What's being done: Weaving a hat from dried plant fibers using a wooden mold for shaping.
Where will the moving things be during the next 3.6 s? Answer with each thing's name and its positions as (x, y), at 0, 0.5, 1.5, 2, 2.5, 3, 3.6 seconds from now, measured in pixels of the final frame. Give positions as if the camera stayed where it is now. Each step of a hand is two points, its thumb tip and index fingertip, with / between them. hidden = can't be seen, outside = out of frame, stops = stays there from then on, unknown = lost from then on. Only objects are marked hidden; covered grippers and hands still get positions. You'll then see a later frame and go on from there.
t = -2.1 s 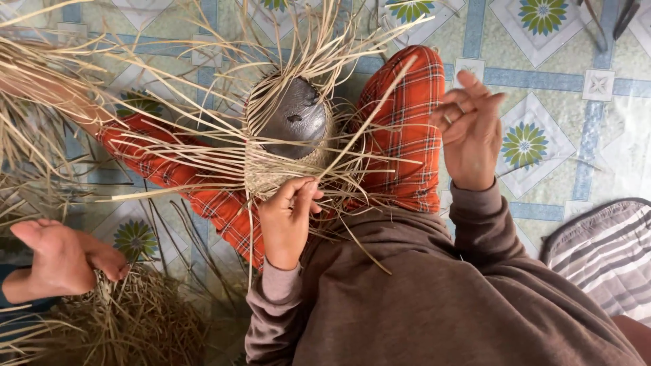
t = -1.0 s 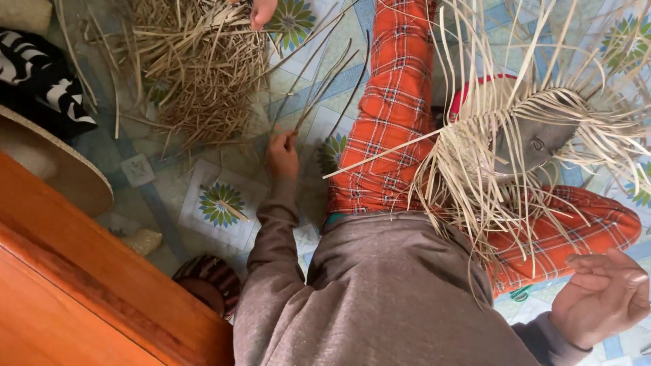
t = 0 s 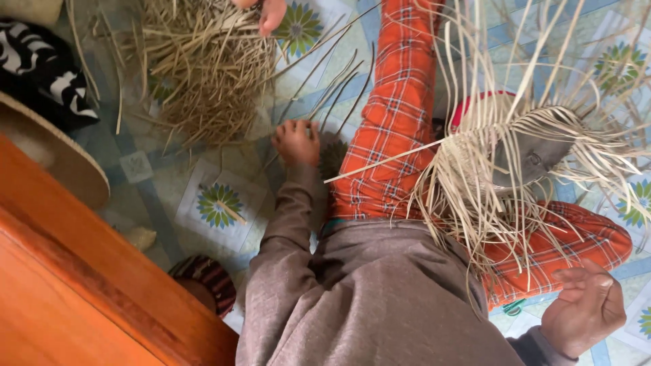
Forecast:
long pale fiber strand: hidden hidden hidden hidden outside outside (564, 164)
left hand: (315, 123)/(306, 126) (299, 125)/(295, 124) outside outside outside outside (608, 287)/(641, 289)
right hand: (603, 276)/(585, 267) (598, 275)/(591, 265) outside (648, 280)/(642, 278) (642, 273)/(638, 270) outside/(645, 288) (594, 290)/(614, 280)

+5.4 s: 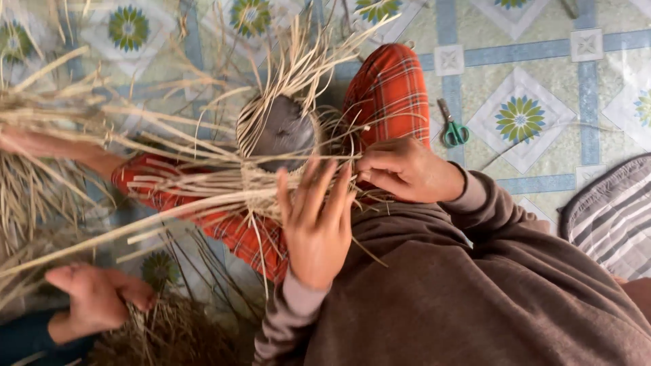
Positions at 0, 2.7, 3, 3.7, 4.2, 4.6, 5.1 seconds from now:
long pale fiber strand: (173, 213) (337, 332) (317, 328) (340, 172) (373, 140) (388, 133) (396, 137)
left hand: (357, 185)/(352, 165) (83, 231)/(136, 245) (89, 237)/(129, 268) (327, 183)/(332, 174) (315, 181)/(312, 177) (294, 202)/(299, 197) (272, 209)/(276, 203)

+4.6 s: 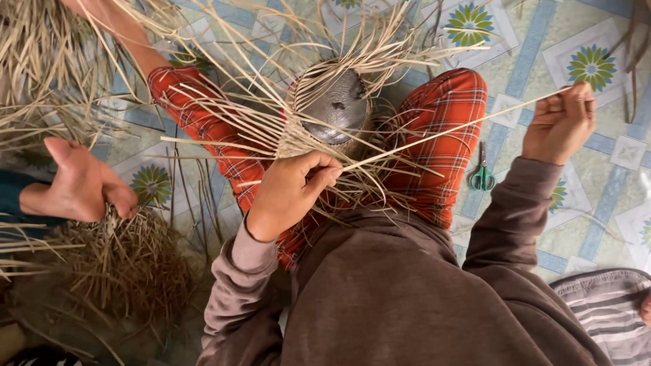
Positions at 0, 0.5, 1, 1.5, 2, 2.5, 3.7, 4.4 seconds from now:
long pale fiber strand: (437, 135) (439, 142) (414, 166) (384, 194) (385, 184) (384, 193) stops
left hand: (333, 173)/(337, 169) (305, 173)/(310, 168) (189, 201)/(190, 191) (379, 196)/(382, 202) (384, 187)/(384, 186) (383, 197)/(380, 193) (384, 204)/(383, 198) (385, 204)/(384, 198)
right hand: (580, 84)/(580, 92) (606, 104)/(605, 109) (568, 118)/(572, 112) (393, 197)/(390, 197) (392, 192)/(391, 185) (395, 203)/(389, 202) (395, 210)/(391, 205) (395, 211)/(392, 206)

